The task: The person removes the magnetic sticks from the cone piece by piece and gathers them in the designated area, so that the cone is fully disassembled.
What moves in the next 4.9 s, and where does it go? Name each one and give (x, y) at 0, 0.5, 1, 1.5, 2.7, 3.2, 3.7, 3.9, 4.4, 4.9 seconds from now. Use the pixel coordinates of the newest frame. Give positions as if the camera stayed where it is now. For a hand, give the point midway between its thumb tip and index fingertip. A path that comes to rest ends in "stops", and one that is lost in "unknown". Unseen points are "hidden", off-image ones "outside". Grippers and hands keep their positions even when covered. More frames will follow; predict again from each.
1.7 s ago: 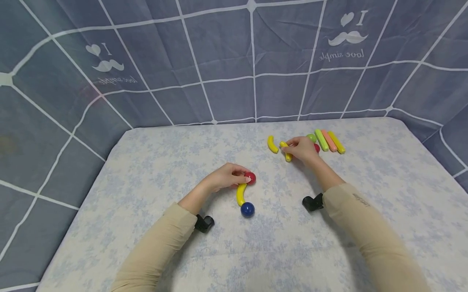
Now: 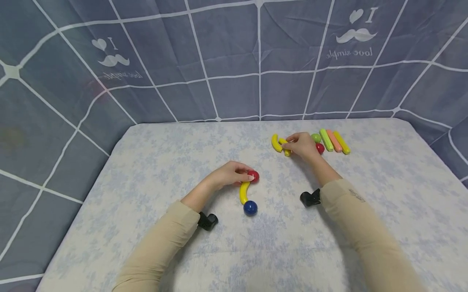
red magnetic ball: (253, 177) (253, 177) (253, 177) (253, 177) (252, 175) (259, 167) (275, 163) (282, 164) (301, 164) (318, 163)
left hand: (251, 176) (251, 176) (246, 177) (243, 185) (245, 187) stops
right hand: (283, 144) (285, 147) (275, 157) (257, 171) (247, 176) (254, 165) (271, 161) (278, 161) (297, 161) (314, 160)

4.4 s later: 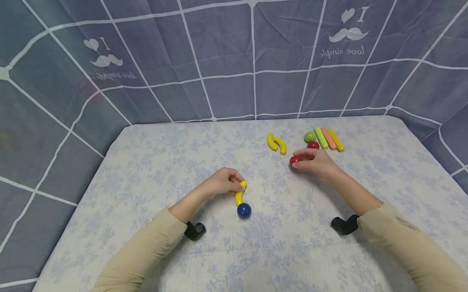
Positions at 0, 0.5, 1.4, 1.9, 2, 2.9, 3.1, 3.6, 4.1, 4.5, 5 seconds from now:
red magnetic ball: (295, 162) (313, 161) (317, 158) stops
curved yellow magnetic stick: (239, 193) (239, 193) (239, 192) (240, 192) (240, 192) (241, 193) (241, 193) (242, 193) (242, 187) (242, 181) (243, 168)
blue magnetic ball: (244, 210) (244, 210) (244, 210) (244, 210) (244, 210) (244, 210) (244, 210) (244, 210) (254, 198) (257, 190) (260, 175)
left hand: (242, 188) (242, 187) (242, 187) (242, 186) (242, 186) (243, 186) (243, 187) (243, 186) (241, 179) (240, 172) (240, 161)
right hand: (292, 160) (308, 158) (314, 155) (319, 147) (317, 146) (261, 186) (255, 192) (250, 194) (248, 192) (247, 187) (254, 170)

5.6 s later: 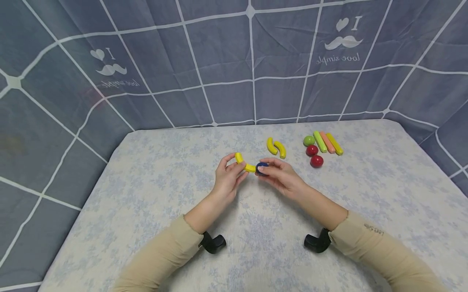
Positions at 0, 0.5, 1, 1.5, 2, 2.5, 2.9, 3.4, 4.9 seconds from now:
curved yellow magnetic stick: (243, 165) (245, 163) (245, 164) (246, 165) (245, 166) (245, 166) (245, 166) (223, 160) (254, 154)
blue magnetic ball: (262, 169) (262, 169) (263, 171) (263, 173) (263, 174) (261, 175) (261, 177) (274, 179) (323, 175)
left hand: (238, 158) (240, 155) (241, 156) (242, 157) (242, 157) (241, 158) (240, 157) (219, 153) (252, 147)
right hand: (258, 165) (261, 166) (260, 168) (260, 171) (260, 172) (259, 172) (258, 174) (272, 177) (319, 172)

